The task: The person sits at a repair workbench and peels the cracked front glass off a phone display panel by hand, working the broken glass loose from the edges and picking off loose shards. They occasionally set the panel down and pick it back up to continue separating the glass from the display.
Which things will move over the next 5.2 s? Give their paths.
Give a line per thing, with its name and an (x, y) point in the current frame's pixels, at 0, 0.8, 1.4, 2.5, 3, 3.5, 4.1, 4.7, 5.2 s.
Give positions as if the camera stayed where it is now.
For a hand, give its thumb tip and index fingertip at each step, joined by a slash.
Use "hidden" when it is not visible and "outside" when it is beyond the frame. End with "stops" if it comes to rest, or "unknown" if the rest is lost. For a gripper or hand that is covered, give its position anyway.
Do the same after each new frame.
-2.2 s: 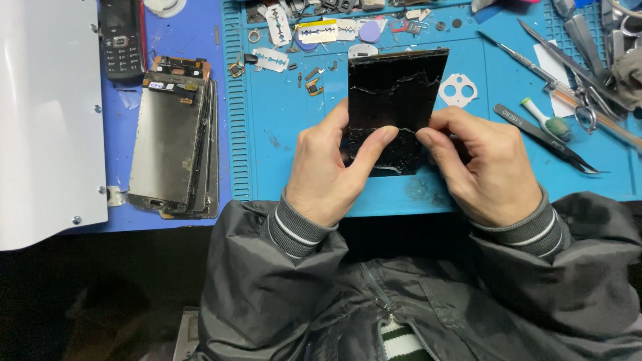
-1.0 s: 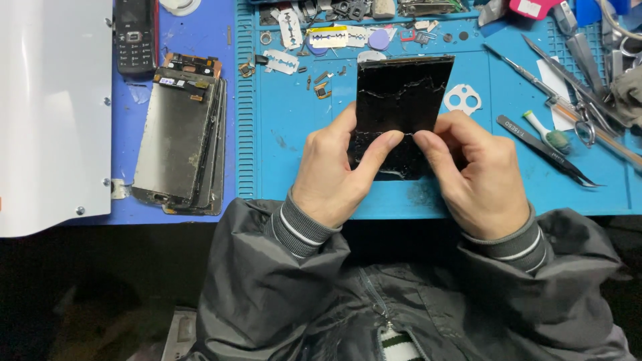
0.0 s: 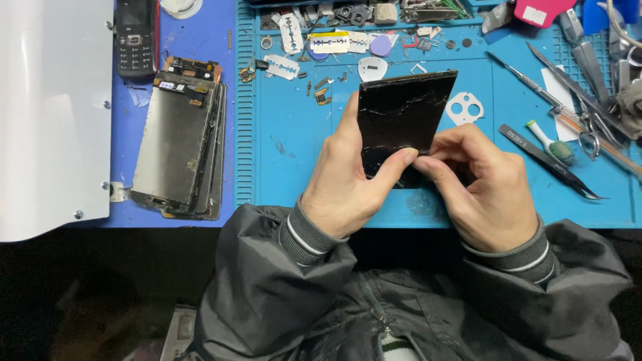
left hand: (406, 155)/(393, 89) (408, 158)/(400, 137) (410, 155)/(401, 142) (404, 158)/(396, 155) (415, 166)/(404, 154) (399, 161)/(391, 154) (404, 154)/(397, 144) (392, 168)/(386, 160) (390, 164)/(384, 147)
right hand: (423, 166)/(432, 152) (421, 167)/(437, 153) (422, 167)/(437, 151) (423, 166)/(435, 153) (427, 166)/(436, 148) (421, 165)/(433, 153) (420, 165)/(435, 151) (421, 165)/(432, 152) (456, 145)/(436, 141)

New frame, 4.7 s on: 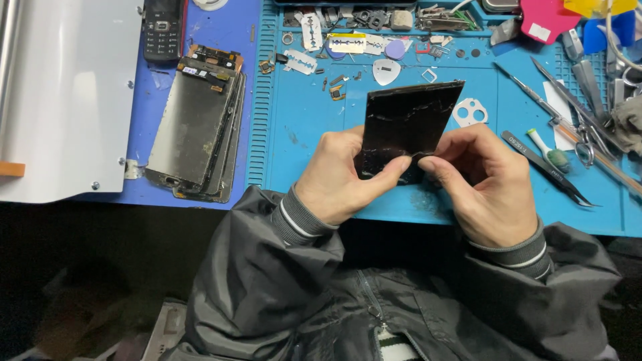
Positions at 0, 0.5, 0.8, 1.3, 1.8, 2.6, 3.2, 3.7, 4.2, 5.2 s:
left hand: (400, 165)/(394, 157) (398, 162)/(393, 145) (396, 162)/(391, 144) (393, 160)/(391, 139) (395, 160)/(392, 140) (393, 161)/(391, 138) (394, 164)/(388, 146) (396, 164)/(397, 121) (394, 164)/(395, 134) (395, 157)/(395, 122)
right hand: (426, 166)/(437, 154) (461, 147)/(441, 144) (423, 150)/(437, 157) (425, 152)/(429, 151) (425, 165)/(430, 148) (421, 154)/(428, 150) (434, 154)/(431, 146) (429, 157)/(433, 147) (425, 153)/(430, 156) (432, 144)/(431, 155)

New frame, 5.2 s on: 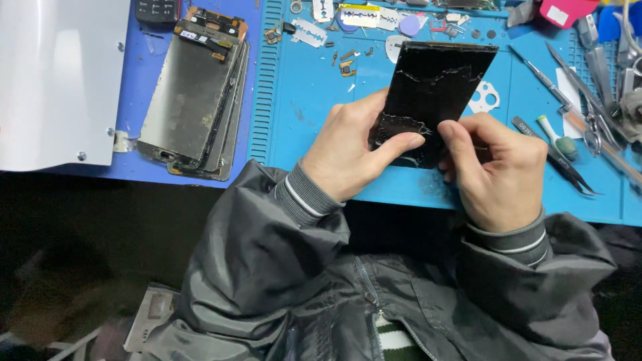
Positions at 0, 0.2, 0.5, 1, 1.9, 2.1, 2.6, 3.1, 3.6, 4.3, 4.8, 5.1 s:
left hand: (412, 139)/(414, 101) (410, 138)/(412, 102) (410, 139)/(414, 100) (408, 139)/(410, 100) (408, 139)/(404, 87) (407, 137)/(390, 71) (432, 129)/(414, 85) (405, 145)/(402, 83) (422, 135)/(412, 126) (405, 142)/(406, 124) (415, 131)/(412, 111) (400, 143)/(406, 95)
right hand: (450, 129)/(447, 140) (447, 133)/(449, 142) (448, 148)/(443, 132) (449, 145)/(441, 130) (442, 155)/(436, 134) (438, 131)/(443, 143) (440, 139)/(444, 141) (436, 141)/(446, 146) (439, 144)/(445, 145) stops

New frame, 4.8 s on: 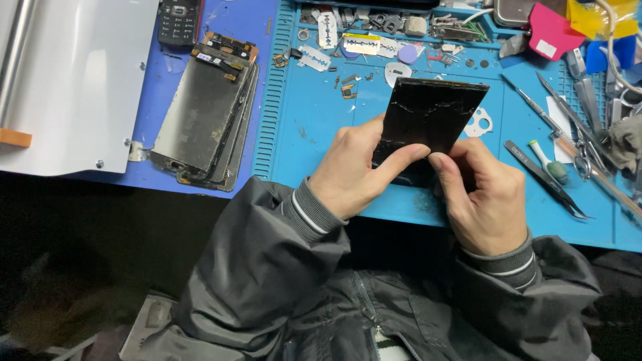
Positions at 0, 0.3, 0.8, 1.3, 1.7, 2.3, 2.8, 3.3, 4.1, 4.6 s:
left hand: (417, 151)/(416, 133) (403, 161)/(410, 117) (411, 156)/(412, 125) (422, 154)/(415, 138) (406, 161)/(408, 133) (409, 162)/(412, 128) (423, 166)/(413, 154) (401, 167)/(400, 159) (401, 169)/(400, 155) (399, 173)/(400, 148)
right hand: (439, 160)/(446, 163) (442, 159)/(448, 164) (442, 159)/(445, 162) (439, 160)/(445, 164) (441, 162)/(446, 166) (441, 163)/(445, 167) (442, 163)/(446, 166) (442, 162)/(445, 165) (446, 163)/(444, 164) (424, 159)/(438, 144)

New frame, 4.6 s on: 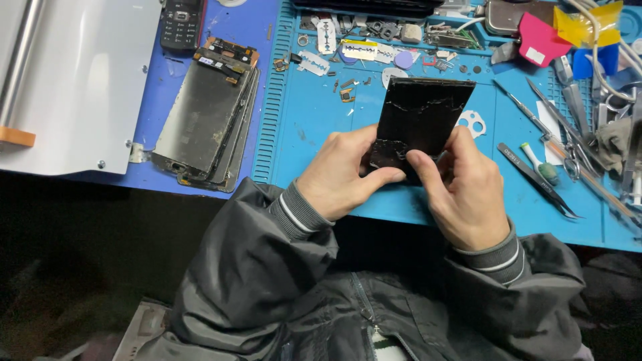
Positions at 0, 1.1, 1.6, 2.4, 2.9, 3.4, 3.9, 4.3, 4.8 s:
right hand: (418, 159)/(431, 144) (425, 173)/(426, 138) (422, 163)/(438, 117) (426, 164)/(424, 146) (428, 162)/(430, 170) (428, 174)/(426, 170) (431, 167)/(430, 170) (440, 166)/(426, 165) (434, 175)/(423, 161)

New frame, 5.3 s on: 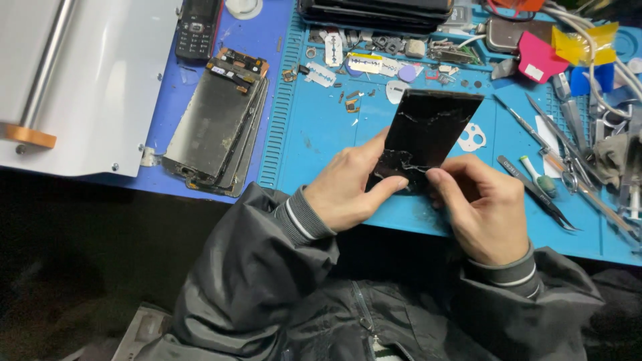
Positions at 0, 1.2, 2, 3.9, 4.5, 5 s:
cracked black phone display panel: (421, 141) (402, 173) (383, 145) (416, 159) (392, 139) (352, 129)
left hand: (396, 184)/(408, 126) (363, 119)/(439, 138) (339, 104)/(415, 113) (402, 122)/(405, 120) (342, 93)/(429, 105) (312, 92)/(388, 95)
right hand: (435, 176)/(435, 177) (429, 207)/(435, 213) (445, 184)/(441, 164) outside (557, 308)/(540, 319) (389, 159)/(383, 145)

